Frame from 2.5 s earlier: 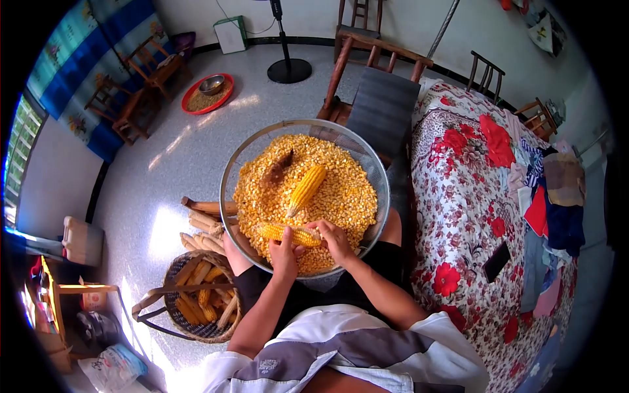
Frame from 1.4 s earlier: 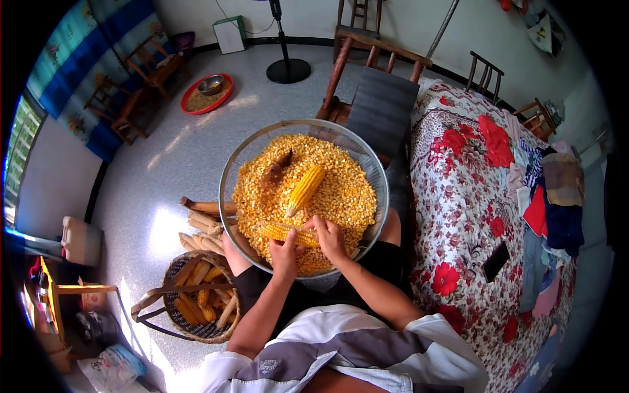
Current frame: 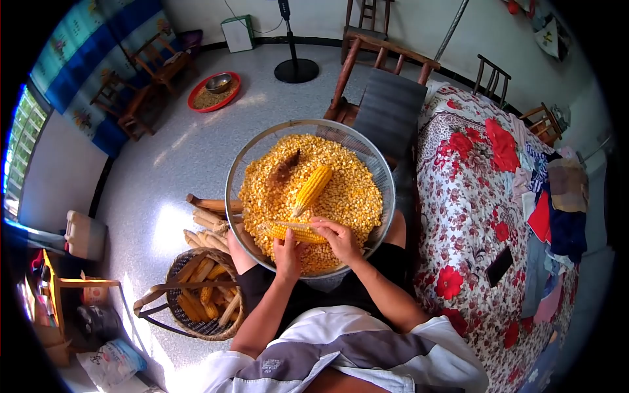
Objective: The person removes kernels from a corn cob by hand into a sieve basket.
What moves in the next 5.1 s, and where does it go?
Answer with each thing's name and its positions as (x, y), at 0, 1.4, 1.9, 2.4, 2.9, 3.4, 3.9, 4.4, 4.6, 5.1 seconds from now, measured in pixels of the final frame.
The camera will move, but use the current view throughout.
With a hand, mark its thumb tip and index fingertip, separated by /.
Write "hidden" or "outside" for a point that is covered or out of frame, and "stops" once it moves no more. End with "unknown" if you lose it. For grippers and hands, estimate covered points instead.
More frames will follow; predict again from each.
partly shelled yellow corn cob: (297, 233) (308, 235) (309, 236) (309, 237) (311, 238) stops
left hand: (290, 230)/(289, 229) (296, 231)/(300, 232) (302, 234)/(306, 236) (302, 233)/(300, 243) (305, 235)/(308, 239) (303, 232)/(304, 240) (304, 236)/(309, 234) (306, 237)/(311, 237) stops
right hand: (320, 229)/(314, 225) (313, 225)/(313, 226) (319, 218)/(319, 224) (309, 229)/(306, 227) (319, 219)/(314, 223) (318, 223)/(314, 224) (314, 220)/(317, 224) (310, 220)/(313, 222) (305, 223)/(305, 217) (301, 224)/(300, 226)

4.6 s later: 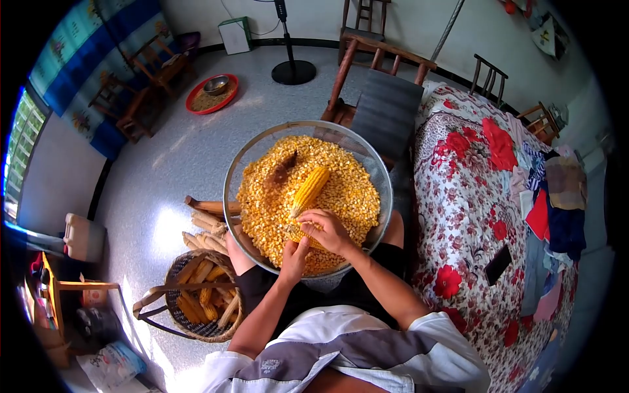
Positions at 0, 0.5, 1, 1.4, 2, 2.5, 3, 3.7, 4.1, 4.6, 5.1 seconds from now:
left hand: (304, 236)/(309, 239) (306, 238)/(310, 240) (306, 236)/(311, 236) (295, 233)/(309, 232) (297, 235)/(309, 243) (294, 232)/(311, 232) (296, 232)/(313, 235) (290, 231)/(306, 231) stops
right hand: (303, 224)/(302, 218) (299, 225)/(298, 227) (303, 214)/(298, 217) (300, 227)/(298, 226) (304, 222)/(303, 225) (307, 228)/(305, 227) (310, 224)/(307, 229) (310, 226)/(311, 228) (312, 225)/(312, 229) (314, 227)/(315, 226) (321, 217)/(320, 225)

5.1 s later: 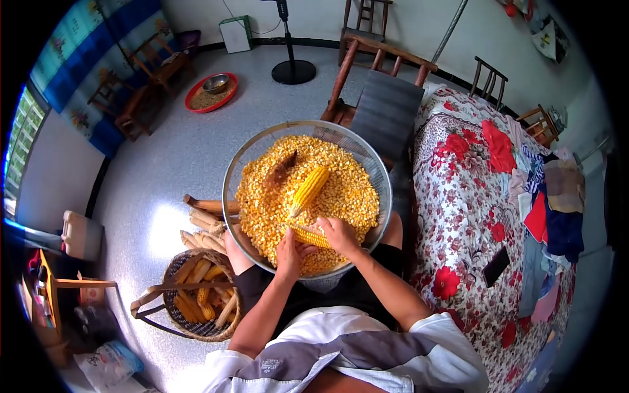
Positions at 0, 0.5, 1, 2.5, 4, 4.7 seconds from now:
right hand: (320, 217)/(319, 225) (327, 211)/(324, 222) (317, 222)/(319, 224) (326, 221)/(319, 224) (334, 217)/(321, 228) (333, 218)/(321, 221)

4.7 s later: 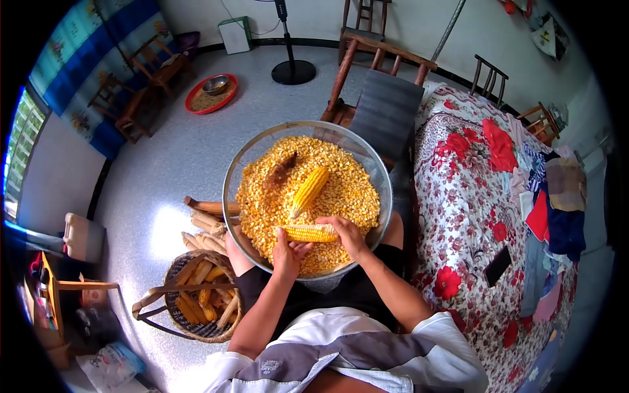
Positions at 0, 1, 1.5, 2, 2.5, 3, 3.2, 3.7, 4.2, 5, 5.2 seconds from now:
right hand: (333, 219)/(321, 222) (319, 226)/(317, 226) (327, 218)/(322, 230) (312, 226)/(313, 225) (316, 222)/(320, 226) (319, 214)/(313, 218) (311, 227)/(311, 218) (308, 238)/(304, 226) (313, 224)/(313, 229) (305, 229)/(307, 226) (304, 230)/(305, 228)

